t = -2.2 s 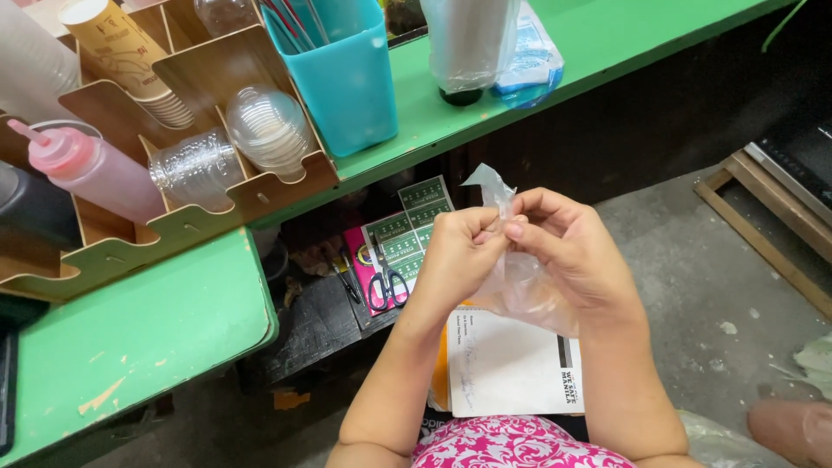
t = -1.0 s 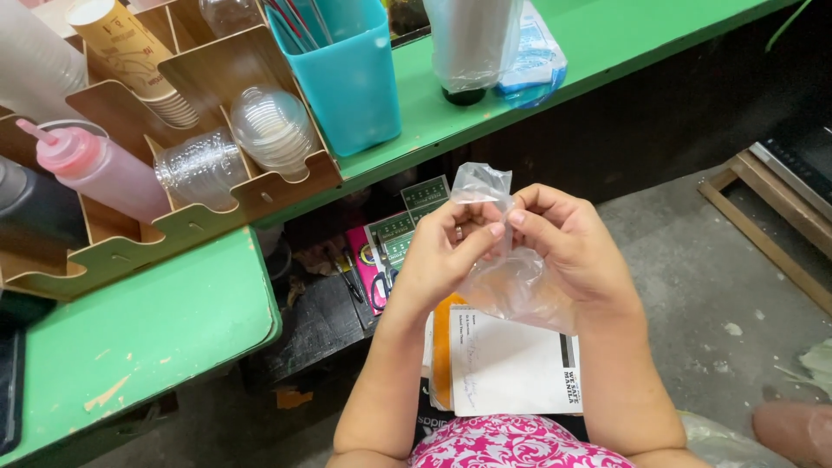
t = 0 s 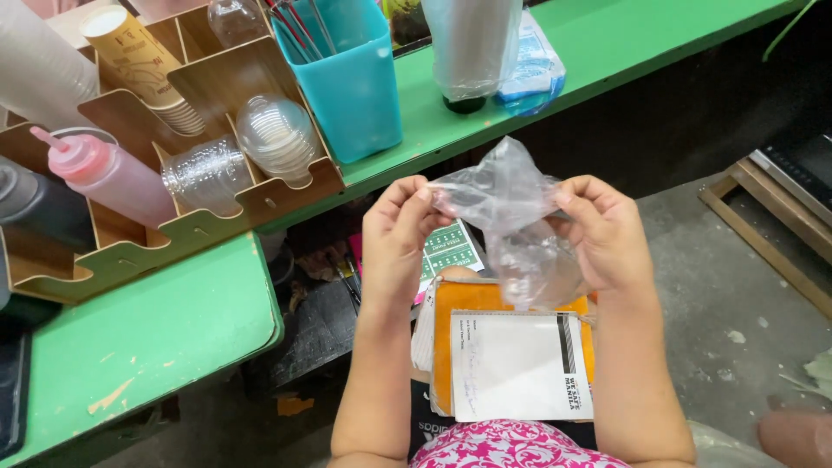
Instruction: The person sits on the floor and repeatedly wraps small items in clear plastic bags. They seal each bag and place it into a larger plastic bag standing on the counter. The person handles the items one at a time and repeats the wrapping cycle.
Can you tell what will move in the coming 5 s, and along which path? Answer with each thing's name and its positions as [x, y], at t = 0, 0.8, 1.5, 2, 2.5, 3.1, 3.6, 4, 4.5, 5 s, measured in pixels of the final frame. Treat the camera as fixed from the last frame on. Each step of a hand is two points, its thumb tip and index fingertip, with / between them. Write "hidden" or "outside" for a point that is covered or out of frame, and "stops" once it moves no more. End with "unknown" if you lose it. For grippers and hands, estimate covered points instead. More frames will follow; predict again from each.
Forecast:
clear plastic bag: [515, 218] [540, 260] [588, 203] outside outside outside outside outside outside outside
left hand: [428, 192]/[434, 190] [516, 241]/[510, 227] [512, 182]/[508, 214] outside outside [422, 32]/[432, 33] [428, 25]/[430, 25] [431, 41]/[428, 43] [402, 34]/[396, 38] [496, 12]/outside
right hand: [557, 195]/[559, 200] [547, 215]/[535, 214] [726, 152]/[673, 221] outside outside [486, 34]/[491, 32] [511, 8]/[511, 25] [518, 29]/[523, 11] [530, 35]/[523, 26] outside

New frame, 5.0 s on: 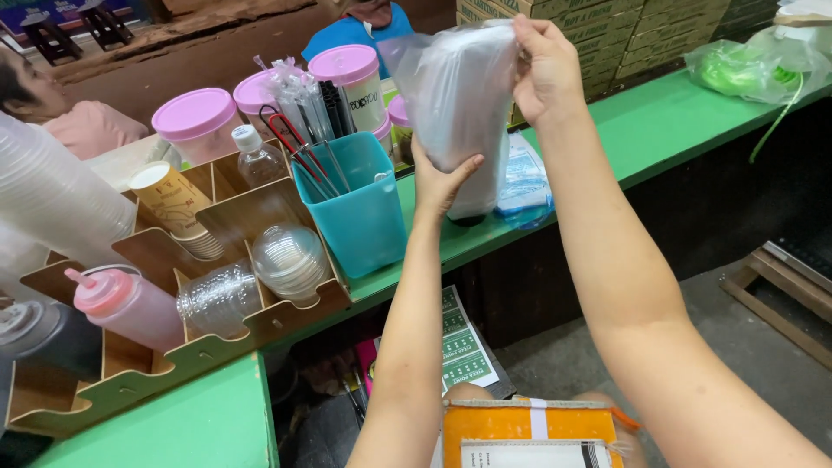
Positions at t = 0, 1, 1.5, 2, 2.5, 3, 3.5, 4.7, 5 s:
clear plastic bag: [458, 104] [462, 136] stops
clear plastic bag: hidden hidden hidden hidden hidden [547, 187] [571, 261] [494, 348] [532, 357]
left hand: [480, 157]/[423, 121] [486, 196]/[479, 200] [517, 195]/[519, 197] [524, 198]/[520, 201] [523, 189]/[517, 189] [523, 185]/[529, 201] [449, 209]/[469, 221] [434, 326]/[453, 332] [403, 335]/[419, 338]
right hand: [516, 17]/[525, 30] [549, 159]/[561, 160] [541, 180]/[539, 180] [544, 184]/[540, 183] [526, 202]/[527, 177] [513, 199]/[515, 182] [629, 166]/[577, 149] [526, 277]/[525, 288] [548, 253]/[545, 257]

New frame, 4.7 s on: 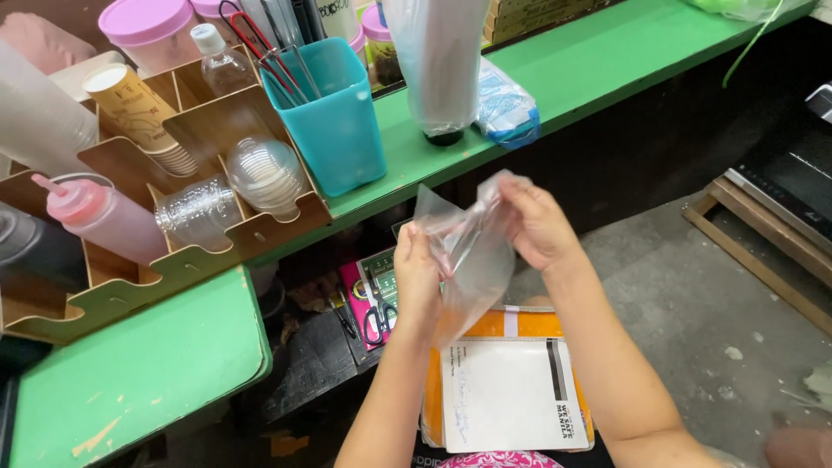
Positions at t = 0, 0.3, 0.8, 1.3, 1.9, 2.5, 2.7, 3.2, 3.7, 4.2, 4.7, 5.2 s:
clear plastic bag: [471, 250] [504, 250] [531, 266] [525, 260] [510, 300] [507, 301] [506, 299] [508, 288] [513, 287] [501, 271] [500, 279] [494, 247]
left hand: [415, 231]/[433, 236] [386, 243]/[401, 245] [486, 224]/[471, 224] [481, 236]/[461, 243] [485, 221]/[451, 247] [479, 235]/[450, 260] [491, 243]/[457, 263] [479, 226]/[480, 221] [481, 225]/[487, 226] [475, 218]/[483, 223] [459, 216]/[468, 224] [457, 232]/[462, 238]
right hand: [502, 183]/[501, 194] [523, 152]/[520, 157] [519, 151]/[518, 182] [501, 161]/[501, 184] [467, 226]/[467, 225] [460, 234]/[461, 224] [472, 227]/[473, 225] [479, 223]/[480, 216] [486, 221]/[489, 217] [495, 225]/[498, 221] [487, 238]/[493, 197] [509, 230]/[517, 237]

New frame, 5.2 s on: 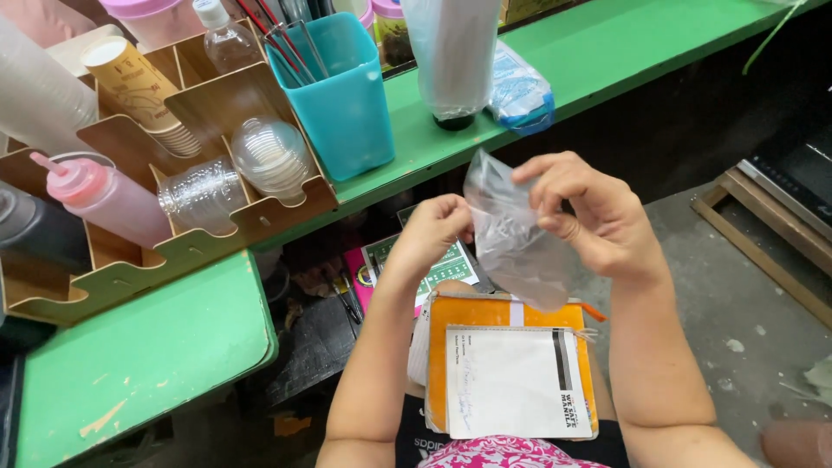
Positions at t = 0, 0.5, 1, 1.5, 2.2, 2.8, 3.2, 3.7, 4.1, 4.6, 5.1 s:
clear plastic bag: [512, 231] [518, 276] [537, 259] [572, 158] outside outside outside outside outside outside outside
left hand: [472, 216]/[476, 222] [514, 228]/[505, 220] [488, 206]/[511, 214] [443, 56]/[470, 53] outside [407, 40]/[416, 37] [422, 53]/[431, 59] [409, 58]/[416, 69] [432, 68]/[423, 51] [430, 98]/[424, 80] [475, 37]/outside
right hand: [533, 213]/[542, 220] [511, 188]/[509, 178] [665, 161]/[617, 184] [655, 113]/[644, 111] outside outside [491, 27]/[494, 25] [493, 62]/[494, 62] [503, 45]/[508, 20] [494, 84]/[491, 70] outside

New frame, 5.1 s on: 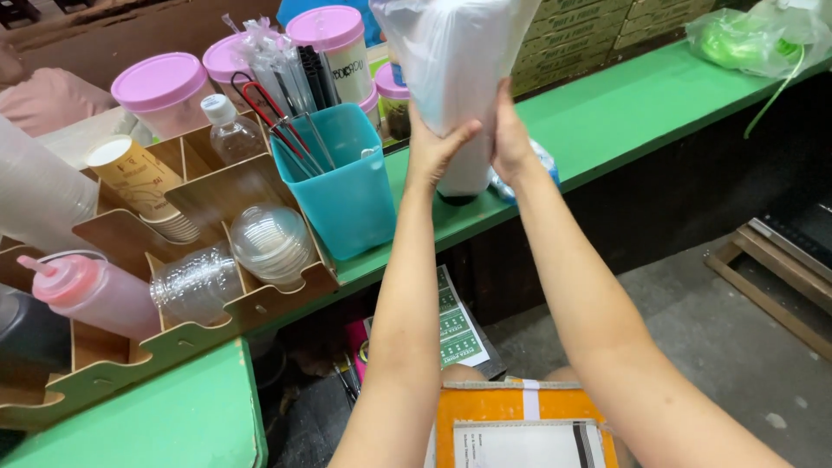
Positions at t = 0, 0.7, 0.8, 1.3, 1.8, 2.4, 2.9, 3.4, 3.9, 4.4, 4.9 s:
clear plastic bag: [455, 72] [463, 103] stops
clear plastic bag: hidden hidden hidden hidden hidden hidden hidden hidden hidden [557, 160] [577, 214]
left hand: [471, 124]/[416, 82] [519, 177]/[518, 173] [536, 181]/[538, 181] [541, 177]/[536, 172] [544, 175]/[534, 172] [541, 177]/[532, 176] [536, 173]/[528, 172] [543, 180]/[536, 177] [535, 172]/[524, 167] [537, 156]/[539, 162] [471, 201]/[493, 202]
right hand: [510, 77]/[467, 78] [526, 161]/[535, 140] [532, 161]/[533, 149] [538, 159]/[533, 152] [553, 167]/[541, 140] [553, 168]/[541, 142] [554, 170]/[540, 149] [557, 170]/[543, 148] [556, 173]/[541, 150] [510, 181]/[523, 160] [705, 164]/[610, 139]

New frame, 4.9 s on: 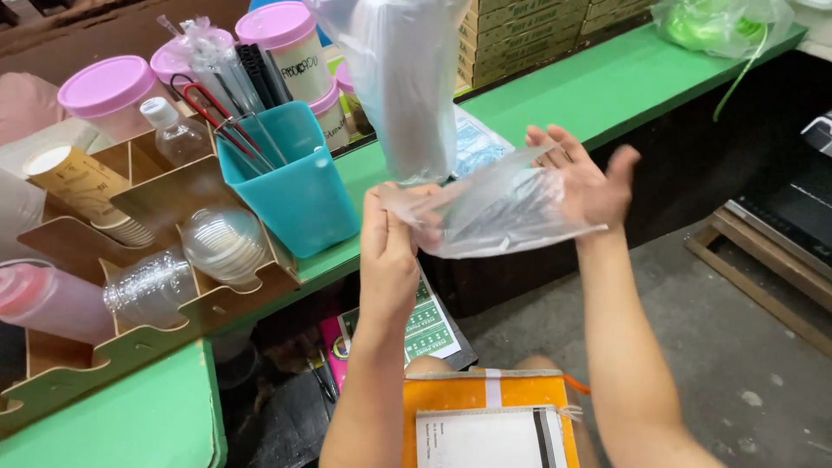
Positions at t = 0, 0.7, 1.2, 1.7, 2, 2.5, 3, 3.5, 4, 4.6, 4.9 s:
clear plastic bag: [494, 208] [433, 315] [452, 323] [486, 341] [506, 330] [514, 329] [491, 338] [488, 392] stops
left hand: [390, 199]/[414, 199] [354, 300]/[363, 297] [342, 308]/[341, 302] [425, 306]/[432, 301] [436, 313]/[428, 274] [461, 330]/[437, 333] [442, 298]/[398, 336] [457, 330]/[430, 335] [446, 327]/[426, 350] [437, 334]/[442, 324] [442, 334]/[444, 325]
right hand: [629, 154]/[546, 131] [460, 280]/[459, 281] [480, 243]/[473, 267] [463, 256]/[457, 268] [489, 241]/[484, 255] [464, 247]/[463, 262] [425, 305]/[448, 295] [429, 324]/[432, 332] [421, 339]/[426, 329] [443, 326]/[446, 332] [442, 329]/[447, 334]

